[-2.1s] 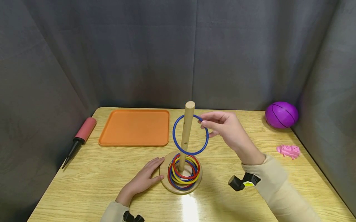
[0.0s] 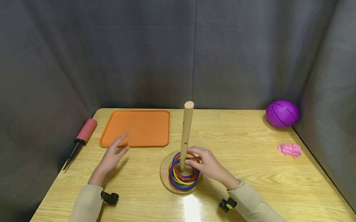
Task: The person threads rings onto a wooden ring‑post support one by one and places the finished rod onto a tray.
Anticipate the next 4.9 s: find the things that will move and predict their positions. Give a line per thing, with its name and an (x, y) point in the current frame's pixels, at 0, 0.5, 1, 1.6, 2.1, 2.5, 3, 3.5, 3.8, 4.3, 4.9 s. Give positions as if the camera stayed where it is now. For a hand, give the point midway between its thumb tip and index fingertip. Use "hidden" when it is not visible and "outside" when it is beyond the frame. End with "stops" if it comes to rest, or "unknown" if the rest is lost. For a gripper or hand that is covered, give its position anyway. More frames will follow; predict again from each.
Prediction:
red plastic ring: (185, 166) (185, 166) (185, 166) (189, 163) (200, 155) (203, 151) (202, 147) (197, 145) (197, 145) (196, 146) (196, 148)
blue plastic ring: (183, 168) (183, 168) (183, 168) (187, 165) (196, 158) (200, 153) (199, 149) (195, 147) (195, 147) (195, 148) (194, 151)
wooden ring post with stacked rings: (184, 154) (184, 154) (184, 154) (189, 150) (201, 140) (205, 135) (204, 130) (199, 129) (198, 131) (197, 131) (197, 134)
orange tray: (136, 128) (136, 128) (136, 128) (136, 130) (139, 132) (145, 135) (157, 139) (170, 145) (179, 147) (186, 151) (189, 153)
left hand: (133, 138) (113, 133) (112, 135) (113, 138) (116, 141) (122, 144) (133, 148) (145, 152) (150, 154) (157, 157) (160, 159)
right hand: (183, 154) (183, 155) (182, 155) (188, 152) (197, 142) (201, 136) (199, 132) (196, 130) (195, 131) (195, 132) (194, 134)

